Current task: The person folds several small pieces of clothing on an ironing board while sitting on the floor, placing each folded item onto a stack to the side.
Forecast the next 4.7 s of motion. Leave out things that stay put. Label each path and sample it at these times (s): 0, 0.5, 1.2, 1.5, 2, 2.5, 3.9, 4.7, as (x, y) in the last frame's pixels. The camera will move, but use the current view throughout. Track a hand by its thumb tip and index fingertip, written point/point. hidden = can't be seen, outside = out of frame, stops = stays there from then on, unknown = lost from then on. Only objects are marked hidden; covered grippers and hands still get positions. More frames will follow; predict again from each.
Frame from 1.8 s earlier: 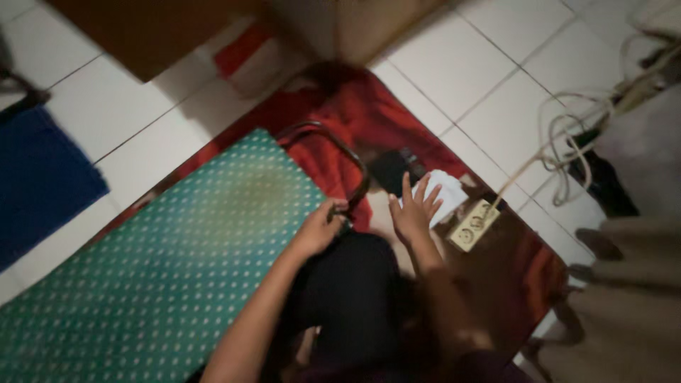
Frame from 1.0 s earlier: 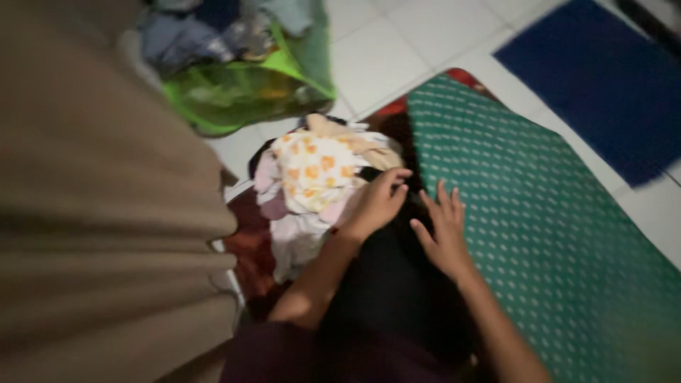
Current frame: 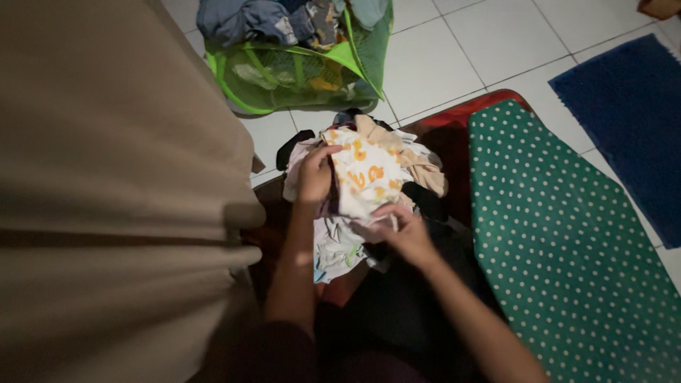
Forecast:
white underwear with orange print: (364, 177) (586, 267) outside (672, 365) (665, 359) (652, 354) outside (654, 373)
left hand: (330, 160)/(339, 147) (548, 243)/(554, 236) (593, 319)/(603, 325) (574, 325)/(596, 334) (598, 370)/(626, 360) (602, 367)/(646, 362) (575, 330)/(584, 330) (635, 317)/(626, 304)
right hand: (373, 229)/(372, 215) (602, 279)/(594, 275) outside outside outside (673, 371)/(680, 370) outside/(616, 382) outside

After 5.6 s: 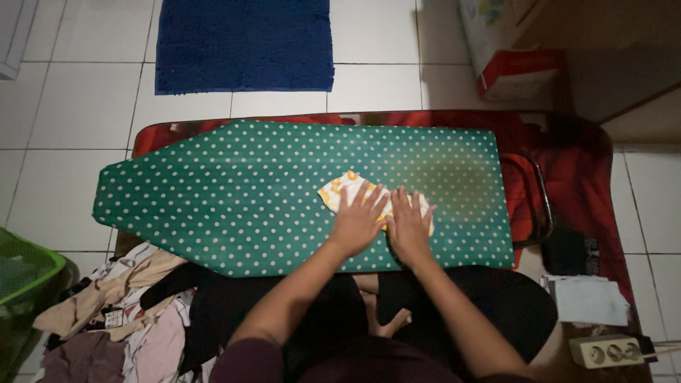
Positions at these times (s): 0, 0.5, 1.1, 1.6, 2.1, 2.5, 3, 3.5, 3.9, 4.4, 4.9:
white underwear with orange print: (381, 205) (380, 206) (383, 206) (384, 207) (382, 206) (380, 205) (378, 187) (372, 194) (363, 197) stops
left hand: (387, 222)/(388, 194) (383, 221)/(384, 191) (384, 221)/(383, 191) (384, 222)/(384, 192) (385, 224)/(384, 192) (368, 224)/(380, 194) (365, 199)/(362, 179) (347, 218)/(336, 182) (346, 223)/(347, 193) (353, 214)/(342, 207) (354, 214)/(338, 218)
right hand: (388, 216)/(396, 190) (418, 200)/(428, 187) (442, 202)/(448, 211) (444, 210)/(445, 216) (387, 224)/(395, 198) (381, 228)/(394, 194) (373, 208)/(365, 177) (351, 212)/(342, 189) (362, 220)/(353, 189) (351, 230)/(357, 190) (350, 232)/(356, 192)

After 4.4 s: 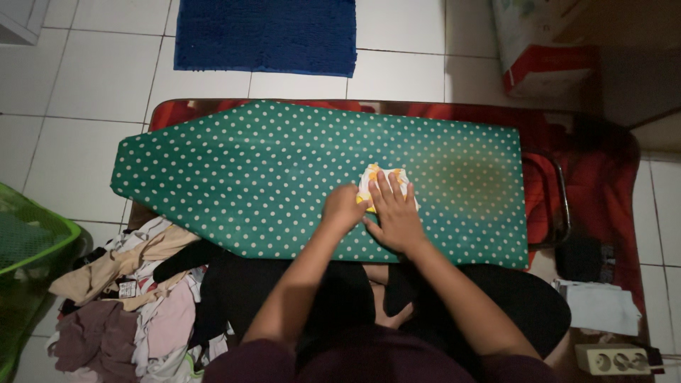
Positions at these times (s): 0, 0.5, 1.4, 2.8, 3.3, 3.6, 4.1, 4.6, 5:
white underwear with orange print: (383, 188) (382, 189) (384, 193) (475, 219) (592, 324) (597, 357) (566, 347) (571, 353) (564, 348)
left hand: (368, 205)/(357, 198) (369, 205)/(353, 209) (370, 177)/(359, 173) (465, 209)/(460, 201) (581, 320)/(592, 299) (595, 344)/(596, 309) (602, 320)/(584, 302) (614, 309)/(605, 298) (545, 239)/(545, 228)
right hand: (365, 221)/(374, 181) (364, 222)/(373, 182) (366, 221)/(378, 180) (494, 214)/(483, 205) (619, 332)/(619, 322) (611, 368)/(616, 361) (552, 342)/(581, 347) (535, 325)/(567, 319) (542, 269)/(586, 252)

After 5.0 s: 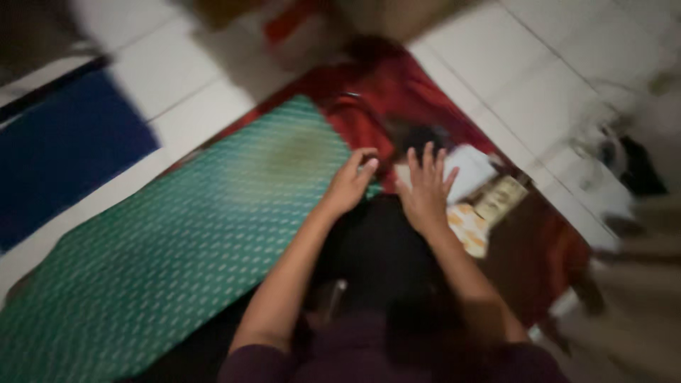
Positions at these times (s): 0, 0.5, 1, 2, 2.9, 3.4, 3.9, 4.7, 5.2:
mauve underwear: outside outside outside outside (214, 258) (200, 218) (230, 216) (225, 237) (266, 213)
left hand: (374, 163)/(374, 153) (124, 325)/(106, 320) outside outside/(80, 375) (212, 223)/(216, 230) (183, 257)/(167, 267) (196, 248)/(195, 262) (166, 252)/(164, 252) (170, 261)/(166, 258)
right hand: (396, 184)/(412, 151) (156, 311)/(121, 292) outside (114, 310)/(112, 321) (218, 230)/(202, 210) (265, 147)/(271, 153) (278, 140)/(281, 141) (296, 159)/(282, 167) (301, 144)/(291, 142)

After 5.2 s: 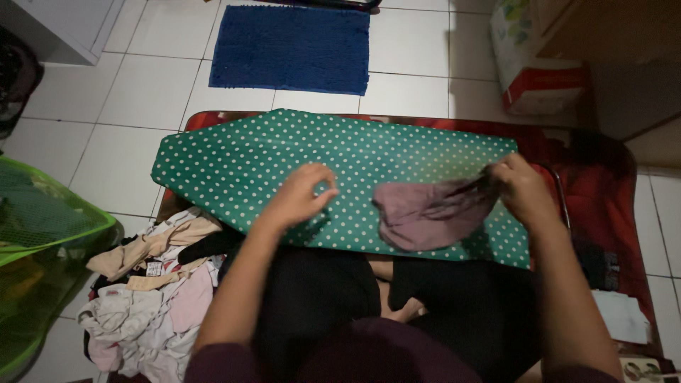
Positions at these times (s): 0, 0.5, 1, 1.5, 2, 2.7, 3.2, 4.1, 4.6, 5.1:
mauve underwear: (431, 213) (429, 204) (407, 196) (398, 213) (390, 156) (377, 186) (382, 180) (388, 185) stops
left hand: (338, 195)/(335, 190) (416, 238)/(415, 199) (338, 176)/(334, 171) (316, 177)/(316, 172) (307, 191)/(311, 179) (313, 159)/(307, 158) (327, 140)/(320, 140) (350, 154)/(350, 141) (344, 155)/(350, 147) (352, 159)/(358, 141)
right hand: (497, 179)/(490, 172) (475, 184)/(458, 182) (517, 183)/(509, 175) (504, 198)/(501, 193) (482, 221)/(476, 212) (447, 171)/(447, 167) (444, 163)/(446, 166) (442, 179)/(454, 168) (446, 176)/(455, 163) (450, 174)/(462, 163)

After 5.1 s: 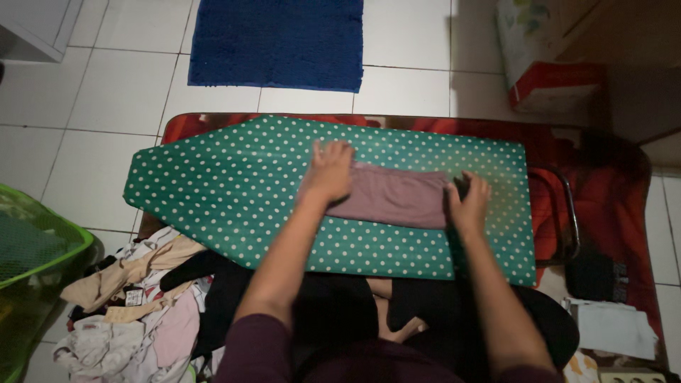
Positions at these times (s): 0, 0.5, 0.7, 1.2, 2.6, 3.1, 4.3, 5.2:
mauve underwear: (385, 196) (375, 195) (388, 211) (410, 155) (362, 195) (359, 203) (601, 312) (625, 245)
left hand: (346, 174)/(351, 154) (389, 184)/(386, 173) (398, 192)/(402, 182) (373, 156)/(368, 134) (345, 246)/(350, 225) (332, 192)/(320, 190) (570, 253)/(569, 247) (568, 206)/(564, 206)
right hand: (451, 185)/(463, 173) (427, 212)/(426, 215) (416, 223)/(399, 237) (456, 145)/(444, 135) (391, 248)/(384, 223) (374, 183)/(388, 180) (633, 334)/(633, 307) (654, 263)/(649, 246)

